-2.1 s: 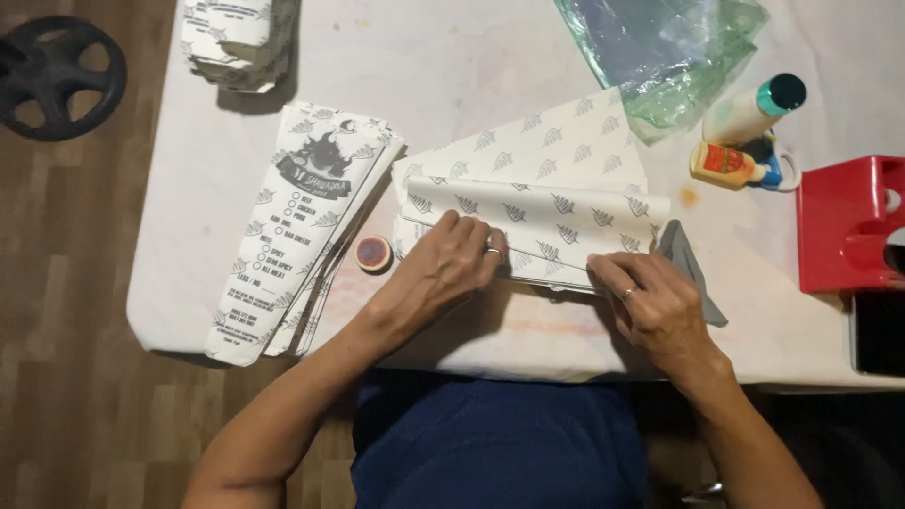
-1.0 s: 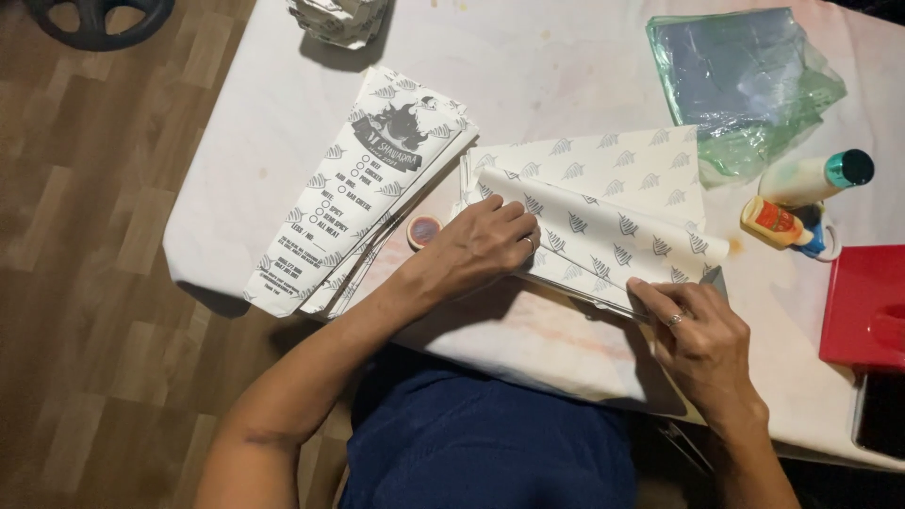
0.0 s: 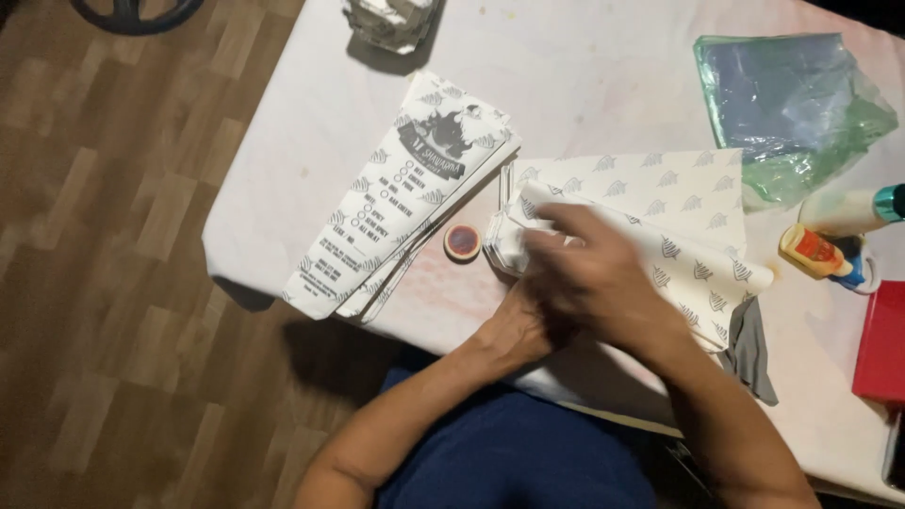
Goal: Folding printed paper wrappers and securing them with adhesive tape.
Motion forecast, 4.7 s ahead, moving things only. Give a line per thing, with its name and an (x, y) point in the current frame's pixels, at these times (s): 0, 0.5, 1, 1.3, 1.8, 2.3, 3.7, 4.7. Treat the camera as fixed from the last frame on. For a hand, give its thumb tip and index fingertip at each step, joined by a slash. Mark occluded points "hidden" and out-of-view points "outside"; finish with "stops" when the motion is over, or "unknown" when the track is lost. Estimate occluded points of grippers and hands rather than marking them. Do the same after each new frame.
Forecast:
small round cap with red center: (461, 242) (551, 244) (648, 246) (711, 247) hidden hidden (793, 294) (807, 294)
printed shawarma paper wrapper: (636, 262) (611, 245) (633, 251) (615, 259) (648, 241) (633, 255) (580, 143) (428, 195)
left hand: (595, 310)/(603, 298) (600, 314)/(597, 299) (601, 301)/(603, 300) (574, 296)/(624, 273) (614, 315)/(605, 303) (619, 323)/(631, 283) (512, 147)/(515, 129) (425, 261)/(385, 192)
right hand: (540, 262)/(526, 242) (601, 230)/(592, 207) (505, 197)/(498, 178) (709, 270)/(711, 241) (514, 198)/(510, 194) (681, 257)/(680, 243) (776, 294)/(793, 278) (642, 320)/(646, 311)

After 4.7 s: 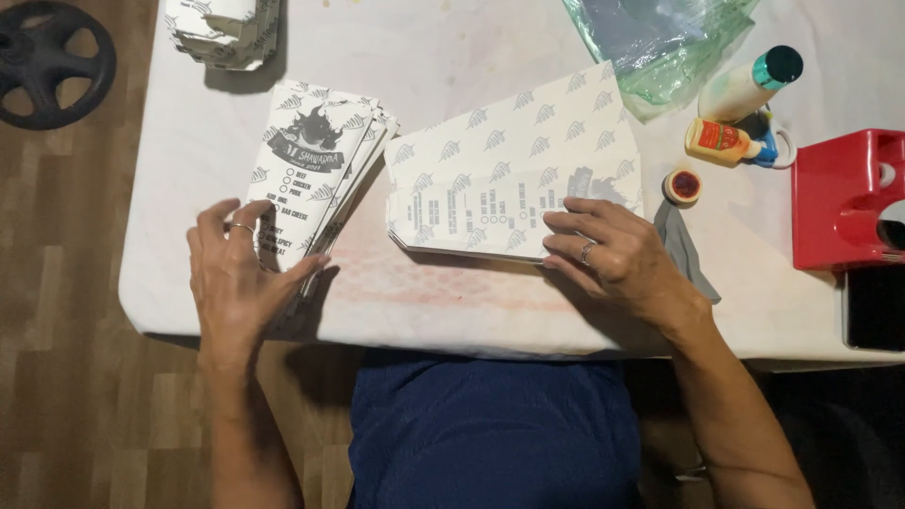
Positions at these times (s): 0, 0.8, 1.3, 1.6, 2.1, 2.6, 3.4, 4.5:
printed shawarma paper wrapper: (300, 198) (281, 211) stops
left hand: (324, 260)/(261, 207) (485, 247)/(485, 241) (487, 244)/(484, 240) (485, 247)/(483, 238) (488, 249)/(485, 239) (486, 242)/(481, 238) (487, 232)/(480, 233) (428, 235)/(422, 237)
right hand: (542, 257)/(547, 247) (547, 254)/(547, 248) (548, 251)/(545, 246) (549, 250)/(546, 245) (549, 249)/(546, 246) (547, 257)/(545, 247) (541, 243)/(547, 240) (481, 244)/(487, 249)

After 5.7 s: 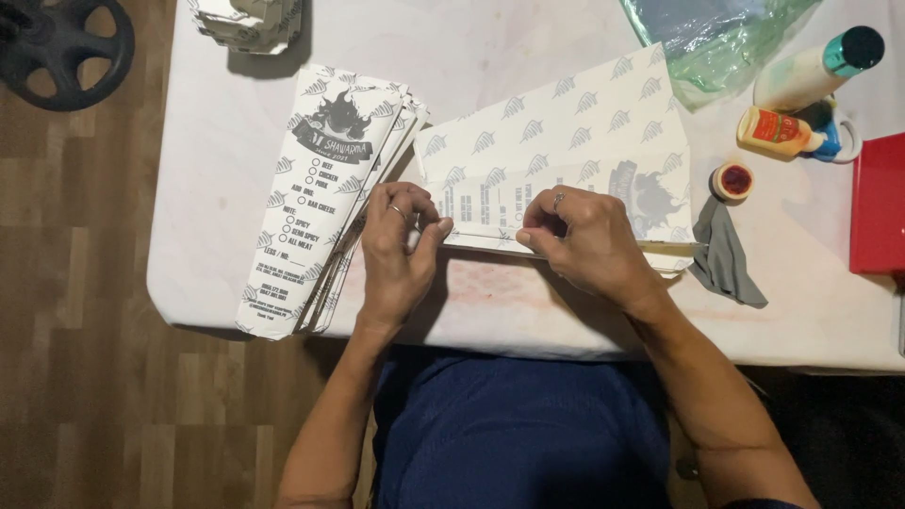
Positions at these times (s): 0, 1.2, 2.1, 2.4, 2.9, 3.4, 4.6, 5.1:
small round cap with red center: (733, 181) (733, 181) (733, 181) (733, 181) (733, 175) hidden (531, 240) (516, 232)
printed shawarma paper wrapper: (559, 173) (559, 169) (563, 167) (563, 165) (568, 166) (567, 165) (539, 169) (530, 170)
left hand: (446, 216)/(432, 222) (473, 260)/(523, 231) (486, 257)/(560, 231) (483, 259)/(554, 231) (486, 261)/(554, 231) (484, 259)/(558, 225) (488, 256)/(484, 226) (475, 251)/(476, 210)
right hand: (528, 231)/(528, 225) (582, 235)/(588, 233) (611, 238)/(627, 240) (623, 235)/(637, 236) (706, 180)/(735, 173) (627, 256)/(634, 246) (523, 252)/(527, 233) (503, 250)/(511, 207)

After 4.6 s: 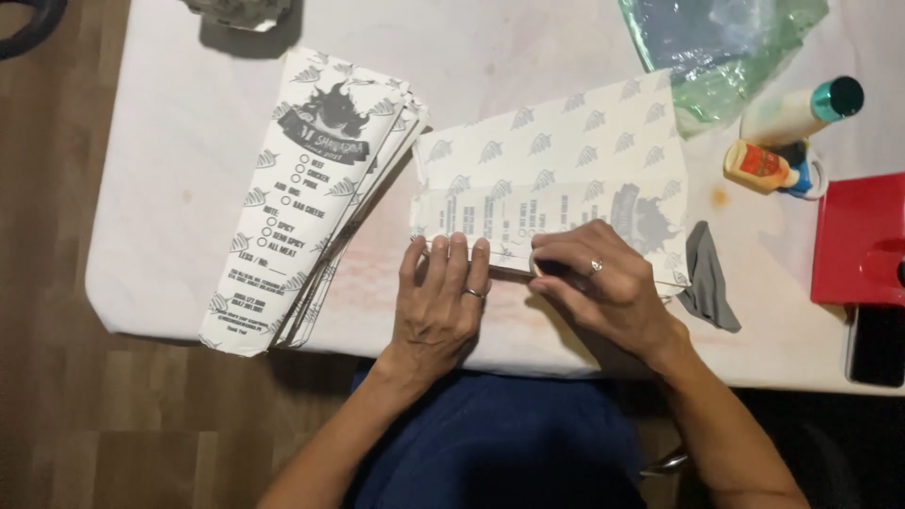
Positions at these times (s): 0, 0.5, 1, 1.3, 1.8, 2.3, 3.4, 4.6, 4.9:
small round cap with red center: (539, 264) (524, 254) (489, 241) (539, 262) hidden hidden (387, 244) stops
printed shawarma paper wrapper: (549, 191) (541, 191) (562, 194) (561, 200) (562, 196) (557, 198) (551, 177) (566, 205) (567, 210)
left hand: (488, 276)/(487, 244) (476, 271)/(483, 229) (500, 277)/(491, 235) (560, 278)/(542, 261) (486, 265)/(476, 239) (412, 247)/(404, 229) (550, 294)/(536, 236) (529, 272)/(524, 245) (493, 221)/(497, 215)
right hand: (529, 276)/(532, 256) (506, 272)/(518, 227) (544, 282)/(556, 265) (553, 278)/(556, 270) (553, 271)/(557, 271) (552, 275)/(556, 267) (556, 184)/(560, 186) (541, 236)/(546, 239) (542, 242)/(545, 242)

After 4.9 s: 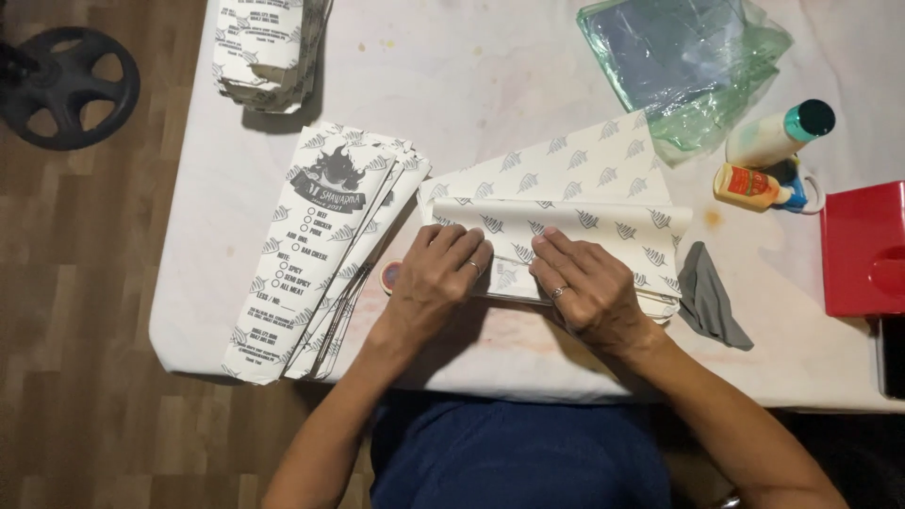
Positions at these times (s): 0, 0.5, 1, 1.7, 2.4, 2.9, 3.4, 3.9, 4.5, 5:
small round cap with red center: (392, 277) (392, 277) (392, 277) (392, 277) (392, 277) (392, 277) hidden hidden (664, 223) hidden
printed shawarma paper wrapper: (552, 236) (556, 239) (560, 237) (564, 243) (563, 259) (558, 253) (564, 251) (558, 256) (557, 262) (551, 262)
left hand: (487, 251)/(490, 245) (481, 249)/(485, 248) (479, 247)/(483, 246) (500, 264)/(499, 266) (511, 270)/(506, 273) (562, 331)/(569, 267) (556, 312)/(558, 284) (556, 324)/(569, 307) (564, 330)/(575, 279) (567, 336)/(570, 293)
right hand: (529, 267)/(534, 267) (613, 283)/(615, 285) (625, 289)/(628, 289) (637, 281)/(636, 276) (640, 297)/(632, 288) (648, 319)/(627, 291) (375, 295)/(375, 295) (490, 251)/(475, 227) (667, 249)/(664, 218) (488, 240)/(481, 233)

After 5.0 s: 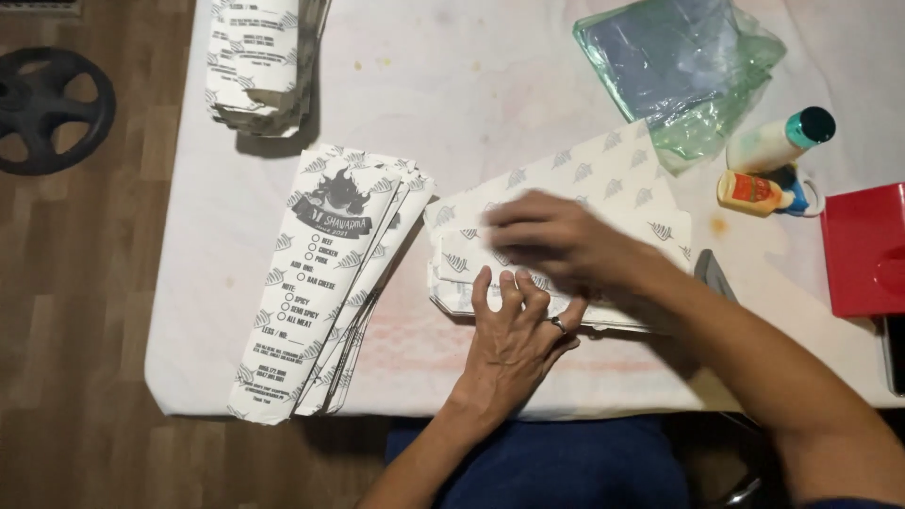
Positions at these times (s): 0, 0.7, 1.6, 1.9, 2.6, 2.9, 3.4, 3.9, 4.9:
printed shawarma paper wrapper: (563, 269) (558, 257) (569, 262) (571, 243) (325, 253) (337, 261) (344, 259) (335, 275) (335, 275)
left hand: (578, 342)/(579, 298) (571, 341)/(568, 309) (541, 295)/(550, 289) (564, 261)/(570, 240) (372, 311)/(298, 269) (366, 308)/(305, 271) (370, 312)/(313, 264) (470, 297)/(453, 276) (518, 297)/(510, 285)
right hand: (498, 250)/(490, 243) (421, 257)/(413, 252) (703, 240)/(703, 225) (699, 240)/(702, 221) (661, 269)/(668, 254) (589, 316)/(590, 308) (586, 310)/(589, 303) stops

